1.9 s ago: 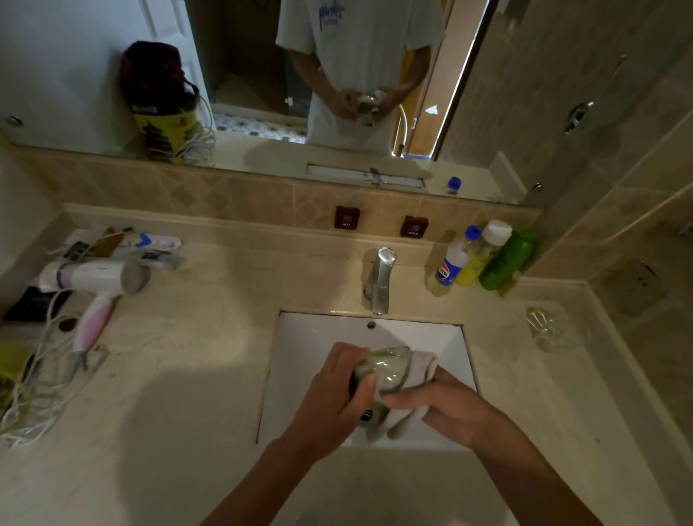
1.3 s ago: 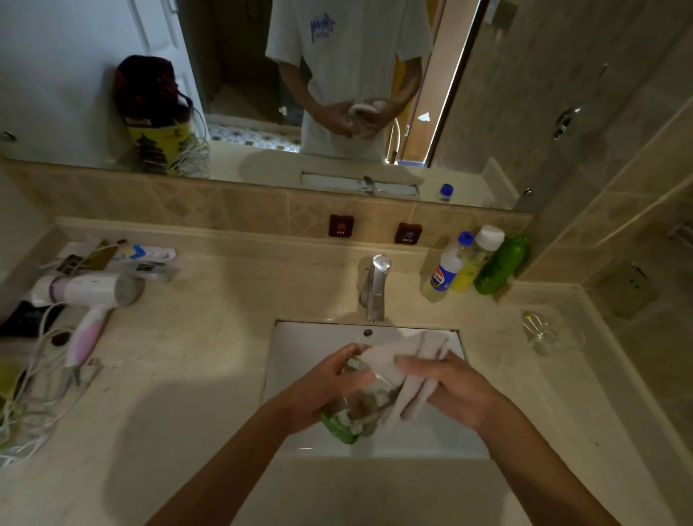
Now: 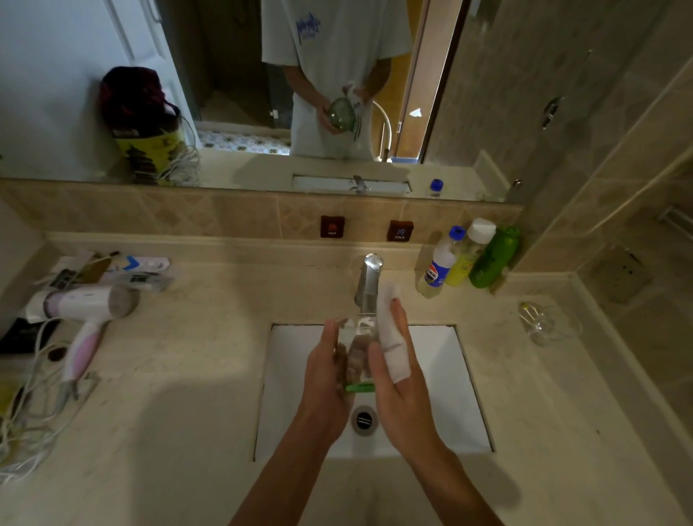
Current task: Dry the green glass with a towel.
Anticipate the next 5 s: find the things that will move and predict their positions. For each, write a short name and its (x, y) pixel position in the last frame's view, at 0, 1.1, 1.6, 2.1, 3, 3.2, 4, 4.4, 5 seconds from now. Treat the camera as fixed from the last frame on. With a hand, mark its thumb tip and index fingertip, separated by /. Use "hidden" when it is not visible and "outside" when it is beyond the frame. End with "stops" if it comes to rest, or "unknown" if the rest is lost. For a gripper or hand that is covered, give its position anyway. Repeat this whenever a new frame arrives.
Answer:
green glass: (358, 355) (373, 343) (373, 354) (386, 370) (458, 386) (470, 385) (507, 378) (525, 377) (515, 324)
small grey towel: (392, 338) (388, 417) hidden hidden (546, 369) (534, 394) (537, 413) stops
left hand: (338, 325)/(370, 333) (397, 354)/(368, 313) (389, 366)/(365, 326) (397, 382)/(377, 344) (463, 375)/(448, 368) (471, 375)/(458, 368) (476, 358)/(477, 368) (462, 375)/(492, 384) (416, 445)/(408, 460)
right hand: (371, 342)/(390, 301) (424, 372)/(380, 369) unknown

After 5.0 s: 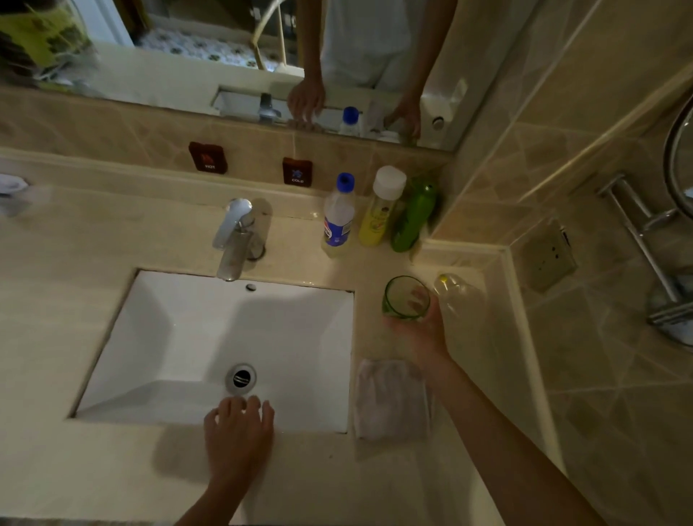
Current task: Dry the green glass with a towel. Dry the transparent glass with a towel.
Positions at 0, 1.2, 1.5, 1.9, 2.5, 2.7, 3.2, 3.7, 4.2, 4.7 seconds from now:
small grey towel: (392, 399) (392, 399) (392, 399) (392, 399) (392, 399) (392, 399) (392, 399) (395, 398) (401, 391) (250, 366)
transparent glass: (460, 302) (460, 302) (462, 304) (476, 295) (387, 390) (317, 393) (228, 397) (209, 399) (212, 385) (237, 360)
left hand: (263, 417)/(256, 430) (261, 417)/(256, 431) (262, 420)/(258, 434) (262, 421)/(259, 432) (257, 400)/(262, 403) (250, 395)/(256, 388) (251, 416)/(242, 368) (230, 421)/(227, 375) (238, 392)/(240, 370) (245, 341)/(286, 356)
right hand: (383, 316)/(414, 289) (429, 347)/(435, 337) (436, 326)/(471, 309) (448, 311)/(472, 289) (363, 410)/(386, 363) (294, 418)/(326, 372) (287, 393)/(254, 399) (356, 397)/(372, 378) (422, 402)/(407, 390) (266, 386)/(254, 383)

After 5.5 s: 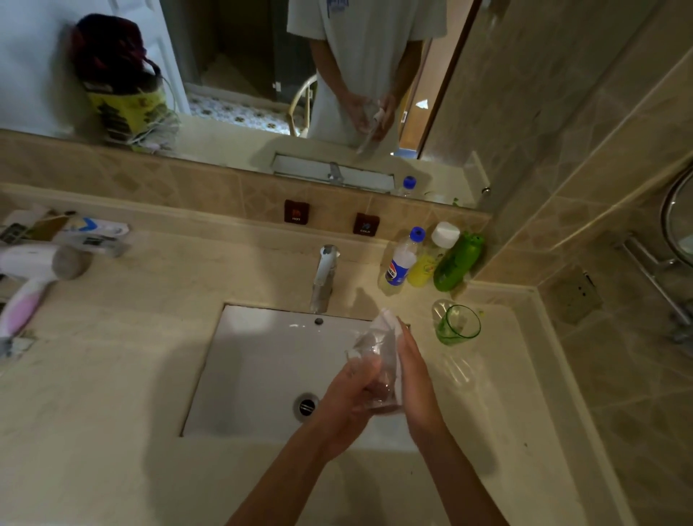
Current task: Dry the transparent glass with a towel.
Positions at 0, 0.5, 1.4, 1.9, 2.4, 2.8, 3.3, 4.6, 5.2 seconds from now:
small grey towel: (383, 349) (374, 363) (332, 373) (295, 371) (286, 356) (263, 383) (280, 362) (308, 373) (314, 370)
transparent glass: (374, 380) (350, 369) (311, 375) (278, 389) (279, 389) (259, 378) (263, 381) (294, 392) (294, 403)
left hand: (380, 352)/(393, 365) (368, 351)/(359, 353) (321, 351)/(334, 375) (292, 366)/(291, 363) (263, 364)/(296, 361) (259, 358)/(279, 367) (262, 357)/(288, 360) (286, 371)/(319, 370) (306, 390)/(304, 376)
right hand: (399, 333)/(384, 311) (365, 379)/(392, 343) (327, 388)/(352, 351) (291, 380)/(310, 345) (294, 337)/(294, 324) (259, 405)/(287, 363) (279, 371)/(296, 336) (318, 354)/(318, 325) (333, 349)/(310, 346)

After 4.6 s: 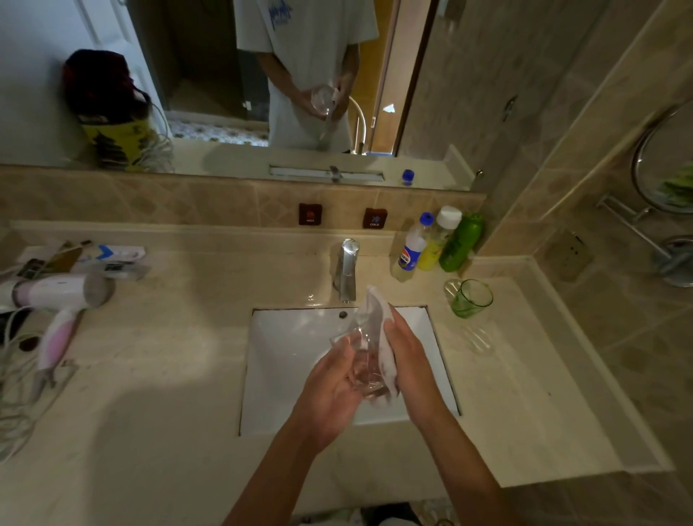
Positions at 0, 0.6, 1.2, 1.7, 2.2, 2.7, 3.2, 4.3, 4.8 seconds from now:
small grey towel: (379, 336) (385, 331) (384, 374) (371, 385) (377, 379) (380, 372) (384, 377) (376, 383) (375, 374)
transparent glass: (361, 361) (366, 368) (352, 367) (369, 354) (356, 361) (373, 349) (368, 360) (362, 366) (368, 350)
left hand: (351, 343)/(378, 339) (378, 352)/(369, 345) (358, 321)/(377, 357) (395, 353)/(374, 357) (348, 330)/(354, 358) (352, 323)/(353, 348) (355, 324)/(366, 361) (344, 319)/(357, 376) (363, 333)/(360, 338)
right hand: (384, 319)/(375, 297) (396, 312)/(375, 314) (368, 416)/(351, 360) (367, 388)/(356, 369) (358, 412)/(351, 363) (352, 400)/(359, 372) (365, 407)/(362, 375) (356, 411)/(359, 384) (355, 390)/(354, 361)

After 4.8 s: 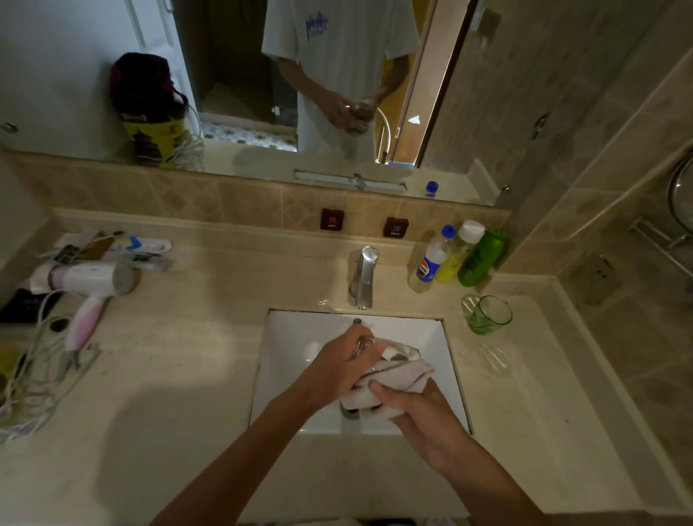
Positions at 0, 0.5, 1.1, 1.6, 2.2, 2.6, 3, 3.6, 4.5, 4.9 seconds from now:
small grey towel: (390, 383) (385, 389) (387, 390) (389, 391) (399, 403) (399, 416) (400, 431) (383, 387) (422, 354) (392, 395)
transparent glass: (383, 358) (376, 365) (386, 372) (380, 370) (383, 377) (372, 396) (371, 427) (361, 373) (393, 387) (369, 360)
left hand: (379, 341)/(376, 346) (363, 335)/(370, 368) (370, 343)/(375, 366) (362, 340)/(369, 373) (365, 357)/(391, 379) (379, 398)/(375, 386) (395, 408)/(399, 396) (377, 354)/(378, 348) (385, 355)/(393, 366) (383, 345)/(399, 358)
right hand: (369, 397)/(369, 369) (354, 408)/(360, 382) unknown

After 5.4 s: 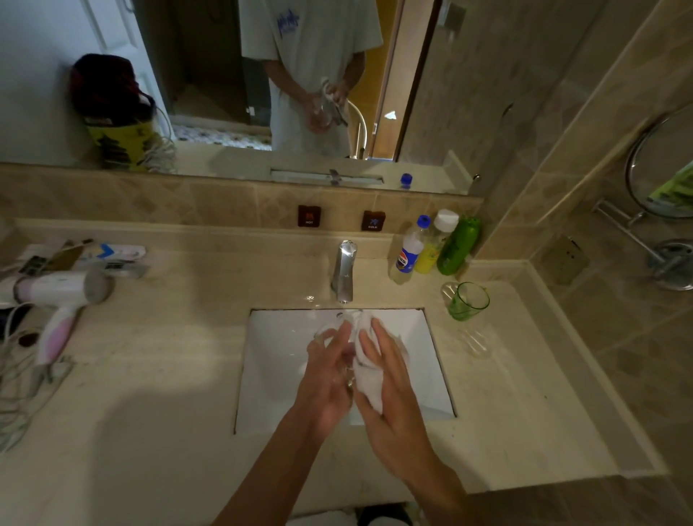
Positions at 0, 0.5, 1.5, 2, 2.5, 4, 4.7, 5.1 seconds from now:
small grey towel: (368, 367) (382, 340) (414, 363) (472, 373) (490, 365) (487, 379) stops
transparent glass: (339, 349) (358, 357) (371, 327) (393, 346) (420, 362) (521, 333) (517, 299) (511, 299)
left hand: (353, 321)/(351, 327) (369, 327)/(379, 330) (401, 348)/(379, 308) (408, 346)/(383, 323) (429, 348)/(408, 349) (410, 380)/(417, 388) (397, 411)/(391, 425) (400, 409)/(394, 422)
right hand: (356, 379)/(368, 329) (368, 346)/(382, 298) (434, 344)/(396, 333) (479, 341)/(462, 345) (486, 378)/(479, 363) (504, 343)/(515, 321) (501, 310)/(518, 298) (497, 316)/(513, 300)

